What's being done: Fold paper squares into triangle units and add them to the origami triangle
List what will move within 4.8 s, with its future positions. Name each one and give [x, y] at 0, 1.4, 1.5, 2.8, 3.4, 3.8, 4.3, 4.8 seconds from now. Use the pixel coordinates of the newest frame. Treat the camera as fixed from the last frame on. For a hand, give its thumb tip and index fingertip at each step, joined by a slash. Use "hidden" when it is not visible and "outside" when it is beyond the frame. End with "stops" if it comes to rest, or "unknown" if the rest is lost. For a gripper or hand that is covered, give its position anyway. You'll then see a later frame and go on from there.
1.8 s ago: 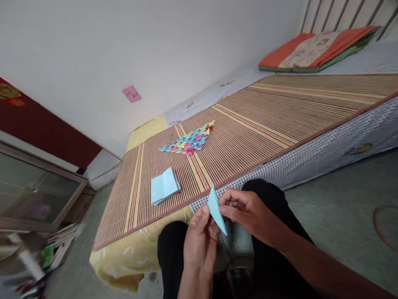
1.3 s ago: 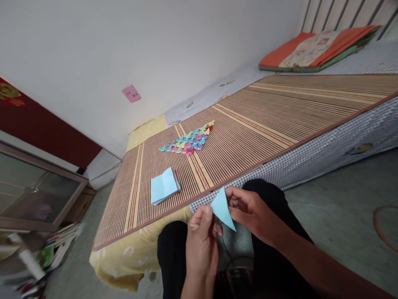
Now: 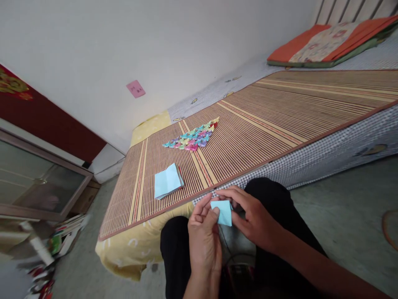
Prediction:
folded light blue origami paper: [222, 212] [228, 213] [228, 214] [225, 213] [213, 214] [217, 213] [224, 212] [228, 218]
left hand: [220, 207]/[209, 195] [235, 214]/[237, 220] [234, 215]/[239, 216] [222, 204]/[221, 215] [210, 197]/[211, 197] [214, 198]/[213, 200] [217, 204]/[220, 208] [220, 204]/[221, 203]
right hand: [228, 209]/[215, 196] [226, 200]/[226, 209] [225, 201]/[224, 210] [221, 200]/[226, 209] [221, 215]/[213, 207] [224, 210]/[215, 204] [223, 202]/[226, 212] [224, 205]/[229, 213]

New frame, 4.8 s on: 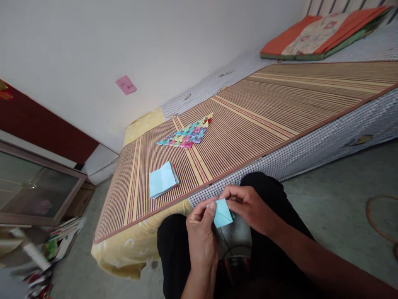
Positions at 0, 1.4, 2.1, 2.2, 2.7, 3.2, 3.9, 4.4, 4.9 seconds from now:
folded light blue origami paper: [223, 213] [220, 211] [224, 215] [222, 214] [223, 217] [213, 207] [212, 207] [218, 211] [214, 201]
left hand: [214, 200]/[215, 199] [212, 204]/[216, 208] [217, 204]/[220, 216] [215, 204]/[219, 215] [218, 204]/[220, 215] [209, 201]/[211, 211] [209, 200]/[209, 204] [213, 204]/[215, 218] [216, 205]/[218, 213]
right hand: [218, 202]/[223, 209] [217, 199]/[221, 209] [220, 200]/[223, 206] [219, 201]/[221, 207] [220, 201]/[225, 208] [218, 191]/[219, 197] [214, 206]/[225, 213] [216, 208]/[233, 216] [218, 194]/[227, 213]

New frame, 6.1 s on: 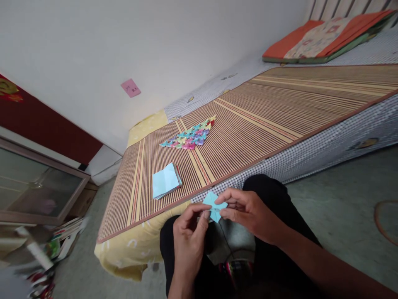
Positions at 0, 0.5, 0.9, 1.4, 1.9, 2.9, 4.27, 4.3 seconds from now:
folded light blue origami paper: [214, 206] [214, 208] [213, 209] [214, 211] [215, 213] [217, 217] [231, 224] [231, 224]
left hand: [210, 211]/[211, 210] [209, 209]/[210, 212] [209, 208]/[208, 209] [207, 208]/[207, 214] [209, 208]/[208, 214] [211, 210]/[211, 216] [222, 215]/[220, 222] [221, 216]/[220, 222]
right hand: [219, 214]/[218, 207] [220, 205]/[223, 211] [219, 206]/[220, 210] [221, 206]/[224, 214] [221, 207]/[225, 214] [221, 209]/[226, 215] [223, 204]/[243, 215] [222, 204]/[244, 214]

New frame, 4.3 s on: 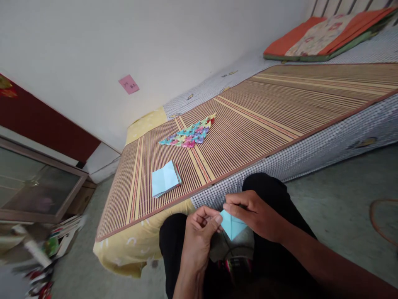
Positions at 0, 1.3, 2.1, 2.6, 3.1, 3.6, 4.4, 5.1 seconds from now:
folded light blue origami paper: [232, 223] [214, 202] [210, 201] [213, 204] [213, 208] stops
left hand: [222, 214]/[220, 221] [210, 206]/[213, 203] [205, 209]/[209, 207] [210, 207]/[208, 211] [209, 210]/[207, 214] [211, 208]/[210, 215] [209, 207]/[208, 219] [209, 209]/[208, 215]
right hand: [223, 203]/[244, 213] [228, 204]/[217, 203] [221, 209]/[216, 213] [220, 207]/[225, 216] [220, 209]/[225, 218] [220, 212]/[224, 218] [216, 204]/[221, 215] [220, 199]/[229, 215]

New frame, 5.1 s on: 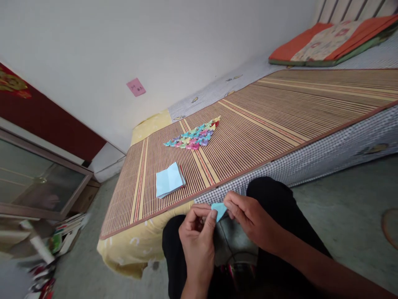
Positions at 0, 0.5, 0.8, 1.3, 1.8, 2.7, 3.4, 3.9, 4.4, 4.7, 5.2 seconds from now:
left hand: [214, 210]/[213, 217] [219, 211]/[212, 212] [218, 211]/[213, 212] [214, 211]/[215, 217] [214, 212]/[213, 218] [218, 210]/[222, 220] [219, 210]/[220, 218] [213, 207]/[216, 215] [215, 207]/[215, 209] [219, 207]/[228, 209] [220, 210]/[219, 204]
right hand: [225, 201]/[234, 218] [227, 197]/[234, 214] [227, 198]/[234, 215] [226, 202]/[232, 219] [220, 214]/[224, 222] [222, 205]/[231, 220] [219, 214]/[233, 222] [226, 201]/[235, 214] [222, 212]/[225, 216] [230, 210]/[218, 212] [226, 206]/[220, 206]

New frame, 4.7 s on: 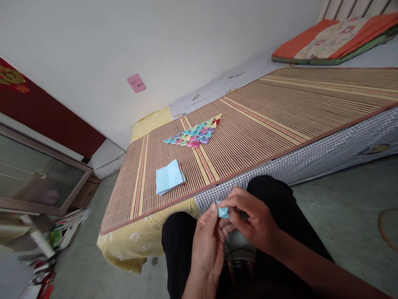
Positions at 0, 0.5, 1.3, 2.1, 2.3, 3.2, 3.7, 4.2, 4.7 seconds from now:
folded light blue origami paper: [223, 212] [215, 206] [219, 216] [213, 231] [211, 229] [213, 208] [202, 189] [201, 188] [200, 186]
left hand: [219, 204]/[229, 206] [221, 207]/[219, 201] [219, 210]/[223, 216] [209, 224]/[212, 228] [207, 223]/[209, 227] [210, 213]/[207, 209] [201, 192]/[199, 189] [202, 191]/[200, 188] [198, 187]/[200, 188]
right hand: [230, 207]/[218, 209] [226, 203]/[220, 203] [223, 210]/[221, 216] [220, 224]/[225, 236] [215, 231]/[224, 235] [215, 199]/[222, 210] [207, 192]/[203, 187] [204, 186]/[203, 188] [203, 182]/[203, 187]

